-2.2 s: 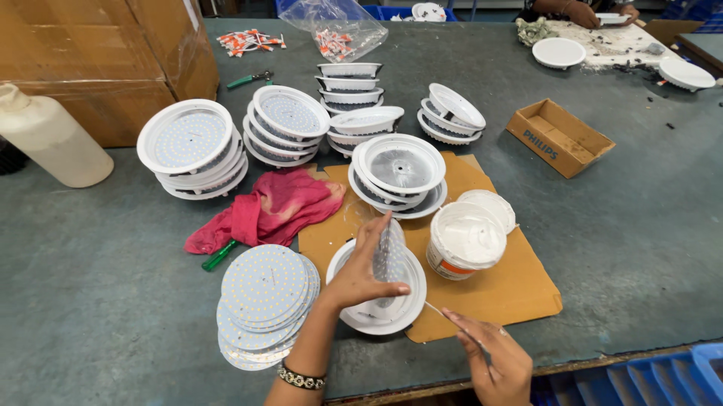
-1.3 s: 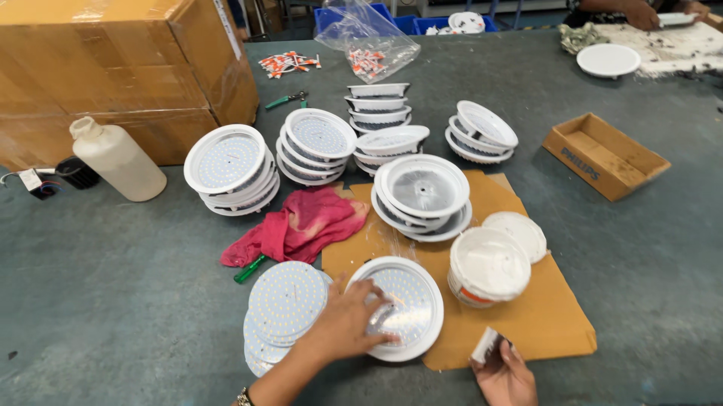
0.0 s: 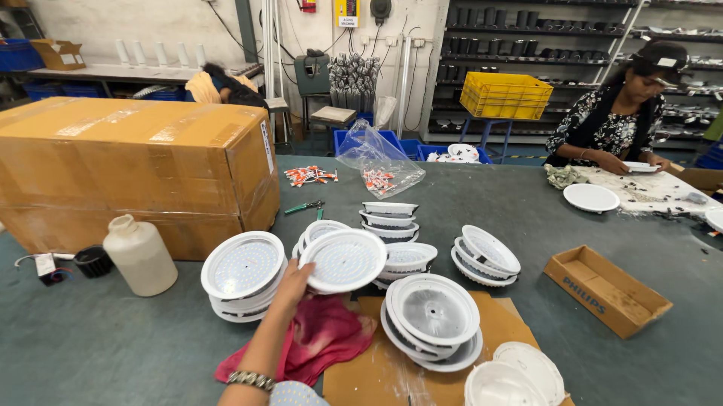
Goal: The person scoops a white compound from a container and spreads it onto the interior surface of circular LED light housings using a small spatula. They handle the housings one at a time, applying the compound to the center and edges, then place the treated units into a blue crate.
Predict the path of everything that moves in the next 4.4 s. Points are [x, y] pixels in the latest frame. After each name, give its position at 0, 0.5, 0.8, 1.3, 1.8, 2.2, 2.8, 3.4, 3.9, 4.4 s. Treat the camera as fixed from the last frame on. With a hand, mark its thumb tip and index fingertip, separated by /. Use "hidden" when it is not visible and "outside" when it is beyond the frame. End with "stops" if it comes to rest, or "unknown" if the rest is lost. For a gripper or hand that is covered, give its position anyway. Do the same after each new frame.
small metal spatula: hidden hidden hidden outside outside outside outside outside [499, 383] [514, 396]
round white light housing: [343, 261] [393, 239] [403, 251] stops
round white light housing: [434, 309] [434, 309] [434, 309] [432, 307] [423, 304] [417, 309] outside outside outside outside
round LED board: [343, 262] [393, 241] hidden hidden hidden hidden hidden hidden hidden hidden
left hand: [314, 260]/[314, 257] [370, 237]/[379, 247] [381, 235]/[386, 250] [409, 308]/[388, 292] [393, 304]/[372, 292] [385, 287]/[374, 290] [337, 378]/[330, 378] outside outside outside

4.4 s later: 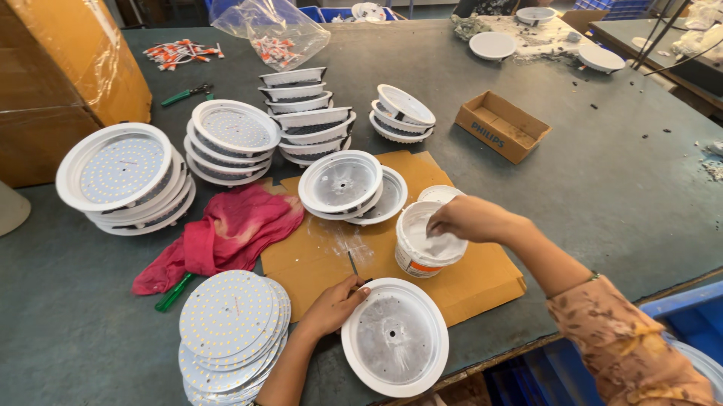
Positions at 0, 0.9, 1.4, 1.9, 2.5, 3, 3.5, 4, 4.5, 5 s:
small metal spatula: [436, 231] [470, 224] [476, 220] [404, 304] [385, 310] [401, 321] [395, 312] [414, 315] [394, 319] [386, 310]
round white light housing: [394, 336] [389, 338] [394, 339] [404, 337] [406, 337] [407, 337] [408, 337] [405, 337] [409, 339] [410, 340]
left hand: [367, 289]/[363, 292] [365, 297]/[360, 295] [365, 292]/[360, 298] [371, 287]/[372, 292] [374, 287]/[376, 287] [374, 288]/[375, 291] [375, 289]/[376, 289] [372, 288]/[373, 293] [376, 290]/[378, 291] [377, 291]/[379, 291]
right hand: [439, 234]/[432, 234] [480, 224]/[473, 216] [485, 218]/[477, 211] [424, 312]/[412, 300] [404, 323]/[388, 312] [424, 344]/[407, 323] [414, 336]/[397, 316] [436, 333]/[422, 318] [420, 333]/[402, 328] [407, 315]/[389, 309]

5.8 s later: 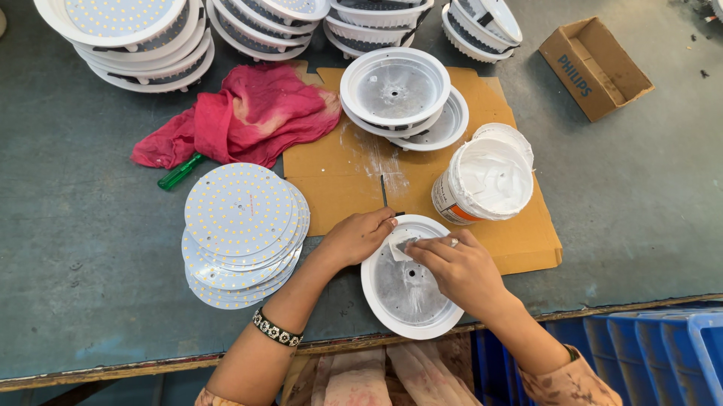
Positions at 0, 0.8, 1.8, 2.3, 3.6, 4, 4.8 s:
small metal spatula: [404, 247] [430, 258] [432, 252] [438, 291] [432, 286] [410, 253] [404, 281]
right hand: [428, 260]/[411, 249] [448, 275]/[435, 265] [447, 264]/[440, 253] [459, 304]/[445, 286] [457, 301]/[439, 289] [428, 277]/[412, 262] [433, 291]/[417, 278]

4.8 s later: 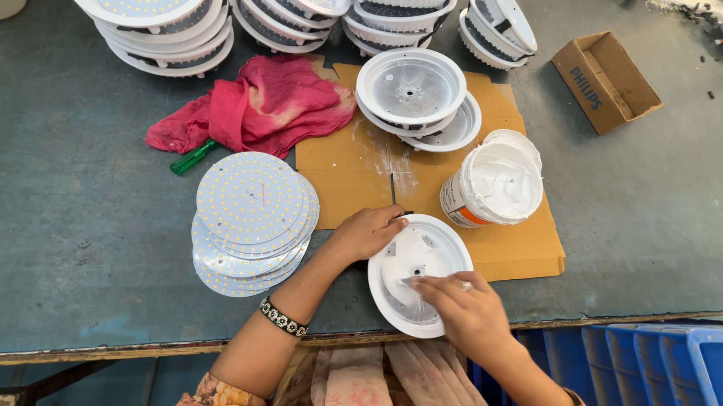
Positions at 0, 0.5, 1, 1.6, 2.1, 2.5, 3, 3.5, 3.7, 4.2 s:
small metal spatula: [407, 281] [469, 280] [449, 263] [448, 261] [425, 256] [441, 256] [435, 273] [427, 254] [416, 250] [428, 253]
round white light housing: [419, 275] [387, 262] [405, 257] [408, 271] [423, 279] [419, 276] [421, 278] [423, 274] stops
left hand: [404, 221]/[400, 217] [345, 237]/[345, 224] [350, 248]/[340, 225] [397, 224]/[399, 222] [402, 230]/[407, 227] [400, 228]/[404, 227] [404, 231]/[407, 227] [403, 227]/[407, 221] stops
right hand: [434, 292]/[420, 278] [485, 283]/[477, 269] [465, 264]/[456, 253] [452, 271]/[452, 255] [427, 276]/[423, 256] [451, 282]/[448, 263] [447, 292]/[440, 275] [441, 272]/[436, 254] [423, 267]/[419, 251] [445, 271]/[435, 256]

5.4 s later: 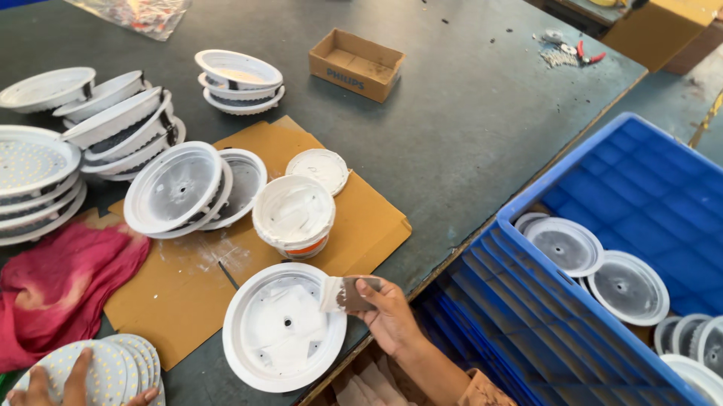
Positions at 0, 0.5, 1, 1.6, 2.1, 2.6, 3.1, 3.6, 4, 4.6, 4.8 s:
small metal spatula: [350, 293] [308, 302] [345, 305] [316, 286] [273, 309] [333, 295] [407, 226] [329, 180] [352, 175] [365, 168] [372, 160]
round LED board: [70, 378] [35, 377] outside [183, 307] [176, 309] [163, 299] [201, 288] [181, 294] [193, 284] [197, 296] [189, 301]
right hand: [362, 281]/[350, 282] [324, 294]/[312, 297] [359, 293]/[345, 293] [326, 292]/[317, 279] [274, 314]/[259, 302] [342, 297]/[333, 280] [420, 214]/[417, 205] [327, 183]/[325, 179] [348, 182]/[350, 178] [377, 167]/[374, 164] [384, 162]/[381, 152]

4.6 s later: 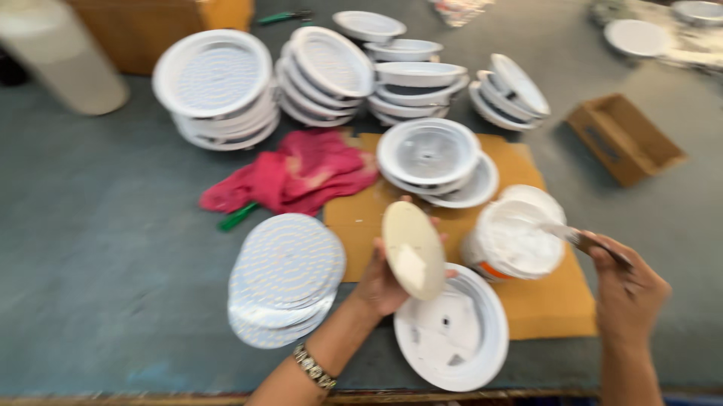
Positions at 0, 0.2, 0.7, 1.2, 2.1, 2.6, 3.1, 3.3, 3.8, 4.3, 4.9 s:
small metal spatula: [578, 238] [593, 237] [615, 221] [578, 250] [512, 257] [455, 282] [446, 284] [446, 295] [462, 284] [432, 281] [432, 320]
round LED board: [413, 250] [408, 255] [406, 257] [408, 255] [421, 261] [422, 263] [423, 264] [416, 257] [408, 261] [414, 270] [399, 259]
left hand: [375, 245]/[407, 203] [371, 248]/[404, 205] [370, 247]/[402, 206] [374, 247]/[403, 203] [378, 244]/[421, 210] [401, 292]/[412, 203] [418, 306]/[408, 206] [418, 296]/[394, 204] [362, 233]/[418, 208] [377, 233]/[432, 223] [359, 227]/[405, 213]
right hand: [596, 246]/[591, 240] [610, 247]/[609, 235] [641, 232]/[632, 218] [604, 253]/[588, 242] [526, 265]/[515, 249] [472, 297]/[466, 276] [466, 302]/[459, 282] [466, 312]/[458, 294] [483, 304]/[477, 288] [452, 303]/[442, 290] [462, 335]/[452, 329]

